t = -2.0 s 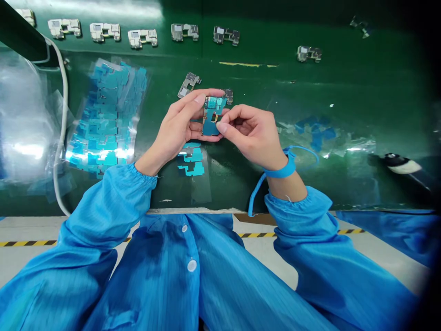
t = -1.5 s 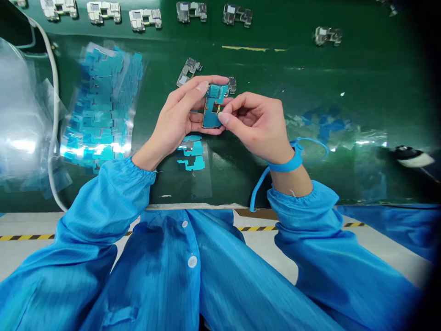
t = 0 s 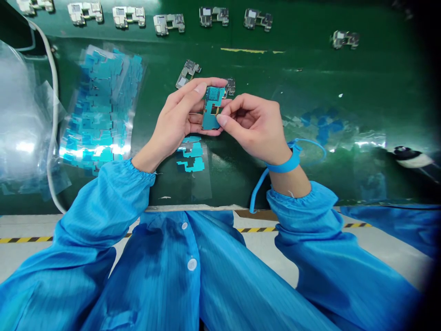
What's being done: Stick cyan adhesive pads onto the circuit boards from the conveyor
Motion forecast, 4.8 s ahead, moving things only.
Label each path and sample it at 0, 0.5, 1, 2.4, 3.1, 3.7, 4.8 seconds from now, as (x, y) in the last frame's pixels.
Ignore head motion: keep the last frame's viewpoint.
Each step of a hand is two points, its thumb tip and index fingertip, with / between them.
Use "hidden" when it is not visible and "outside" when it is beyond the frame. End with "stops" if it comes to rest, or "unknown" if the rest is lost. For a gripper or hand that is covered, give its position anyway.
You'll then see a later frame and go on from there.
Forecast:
small circuit board: (212, 108) (214, 107) (215, 107) (222, 89) (208, 103) outside outside
cyan adhesive pad: (212, 108) (213, 107) (215, 107) (221, 87) (208, 103) outside outside
small circuit board: (169, 23) (169, 23) (169, 23) (169, 23) (169, 23) (169, 23) (204, 57)
left hand: (211, 82)/(226, 87) (214, 81)/(227, 86) (218, 98)/(223, 87) (228, 109)/(216, 72) (221, 95)/(207, 99) (197, 81)/(193, 68) (214, 84)/(206, 73)
right hand: (215, 118)/(223, 123) (214, 120)/(223, 124) (214, 120)/(223, 124) (222, 110)/(223, 117) (206, 123)/(213, 129) outside/(236, 12) (221, 40)/(224, 62)

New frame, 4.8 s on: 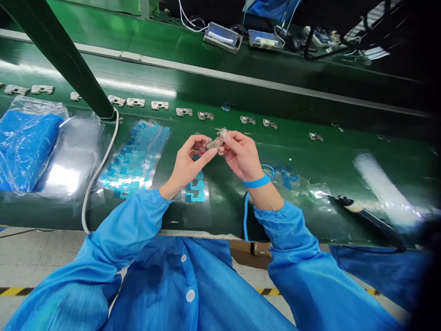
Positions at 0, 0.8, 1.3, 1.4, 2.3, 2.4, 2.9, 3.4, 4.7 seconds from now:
small circuit board: (216, 143) (205, 157) (210, 159) (212, 161) (213, 163) (213, 164) (212, 156) (216, 160) (216, 161)
cyan adhesive pad: (196, 196) (210, 171) (221, 151) (223, 150) (223, 152) (224, 152) (227, 151) (216, 160) (216, 161)
left hand: (218, 150)/(213, 144) (210, 154)/(208, 154) (218, 150)/(213, 155) (224, 158)/(215, 159) (227, 159)/(214, 161) (227, 158)/(215, 160) (217, 153)/(215, 142) (217, 148)/(221, 151) (220, 152)/(222, 151)
right hand: (222, 136)/(222, 140) (201, 190)/(194, 183) (216, 157)/(222, 156) (216, 159)/(221, 157) (224, 158)/(227, 162) (225, 157)/(227, 160) (229, 158)/(230, 161) (218, 171)/(221, 171) (217, 168)/(222, 172)

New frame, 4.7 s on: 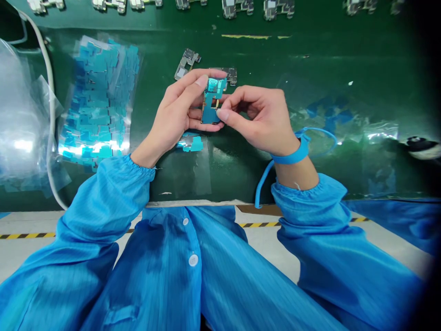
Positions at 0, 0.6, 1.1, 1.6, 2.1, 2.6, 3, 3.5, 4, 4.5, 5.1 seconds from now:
small circuit board: (213, 100) (214, 102) (215, 101) (218, 98) (221, 97) (229, 93) (232, 93) (244, 65) hidden (246, 65) hidden
cyan adhesive pad: (213, 100) (214, 103) (216, 101) (222, 96) (225, 94) (233, 91) (237, 90) (243, 65) hidden (244, 64) hidden
small circuit board: (146, 3) (146, 3) (146, 3) (146, 3) (146, 3) (146, 3) (146, 3) (146, 3) (146, 3) (146, 3) outside
left hand: (218, 79)/(224, 78) (217, 80)/(224, 78) (210, 71)/(225, 78) (210, 68)/(225, 80) (209, 70)/(224, 79) (220, 89)/(224, 79) (224, 99)/(224, 75) (221, 92)/(215, 55) (228, 100)/(217, 61) (228, 88)/(216, 93) (183, 66)/(187, 53)
right hand: (215, 113)/(225, 119) (216, 115)/(225, 119) (216, 114)/(224, 118) (215, 115)/(225, 119) (214, 114)/(225, 119) (212, 117)/(225, 121) (214, 117)/(225, 121) (240, 85)/(235, 99) (222, 103)/(222, 114) (213, 112)/(217, 122) (222, 7)/outside

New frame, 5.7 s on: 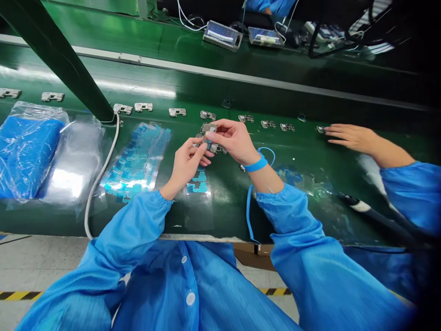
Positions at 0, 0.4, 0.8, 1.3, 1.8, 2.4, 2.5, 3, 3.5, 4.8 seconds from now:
small circuit board: (209, 136) (220, 142) (192, 145) (202, 154) (211, 154) (212, 157) (211, 156) (220, 160) (216, 159) (222, 166)
cyan adhesive pad: (198, 188) (198, 188) (198, 188) (194, 185) (217, 153) (218, 157) (220, 156) (226, 155) (225, 157) (218, 162)
left hand: (210, 143)/(205, 143) (221, 155)/(214, 133) (193, 136)/(195, 133) (204, 148)/(206, 149) (223, 158)/(216, 136) (223, 161)/(216, 142) (219, 156)/(213, 141) (219, 159)/(216, 149) (217, 157)/(215, 146) (220, 153)/(224, 153)
right hand: (205, 137)/(207, 132) (222, 133)/(221, 140) (200, 186)/(198, 171) (207, 189)/(197, 191) (220, 157)/(222, 158) (225, 163)/(227, 167) (227, 162)/(229, 165) (231, 163)/(229, 164) (231, 166)/(228, 166) (220, 169)/(224, 171)

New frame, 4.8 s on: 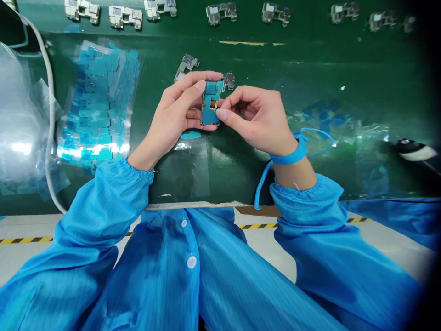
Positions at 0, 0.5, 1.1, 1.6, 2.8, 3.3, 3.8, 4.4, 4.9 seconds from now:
left hand: (213, 79)/(223, 81) (213, 77)/(222, 81) (212, 75)/(223, 81) (214, 78)/(223, 83) (215, 79)/(225, 83) (217, 77)/(223, 83) (222, 90)/(223, 83) (226, 101)/(222, 82) (224, 100)/(221, 82)
right hand: (214, 113)/(223, 116) (213, 114)/(223, 117) (212, 116)/(225, 116) (214, 116)/(224, 119) (214, 116)/(224, 120) (212, 118)/(224, 120) (209, 122)/(224, 119) stops

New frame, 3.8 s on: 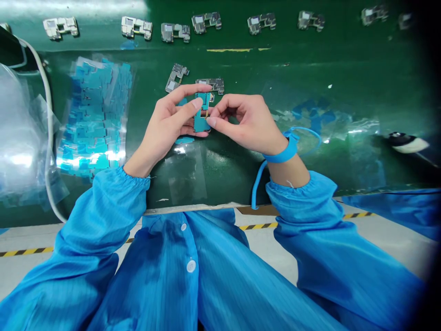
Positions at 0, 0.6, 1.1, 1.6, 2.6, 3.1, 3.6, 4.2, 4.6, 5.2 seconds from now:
small circuit board: (203, 111) (202, 112) (202, 112) (202, 96) (192, 86) outside stops
cyan adhesive pad: (202, 111) (202, 112) (202, 112) (201, 95) (191, 84) outside stops
small circuit board: (175, 32) (175, 32) (175, 32) (175, 32) (175, 32) (214, 20) (173, 50) (145, 85) (163, 87) (179, 75)
cyan adhesive pad: (185, 141) (185, 141) (185, 141) (185, 141) (185, 141) (185, 141) (185, 141) (185, 141) (173, 134) (207, 81)
left hand: (208, 98)/(210, 90) (214, 107)/(210, 89) (212, 107)/(209, 89) (216, 115)/(201, 73) (199, 94)/(193, 84) (175, 85)/(180, 79) (190, 80)/(183, 92) (135, 59)/(140, 56) (172, 92)/(169, 84) (201, 96)/(188, 68)
right hand: (200, 127)/(215, 123) (199, 128)/(214, 124) (199, 127)/(214, 124) (214, 105)/(215, 113) (194, 100)/(205, 113) (206, 41)/(213, 22) (174, 64)/(181, 69) (181, 141)/(174, 120) (179, 136)/(173, 128) (201, 101)/(210, 103)

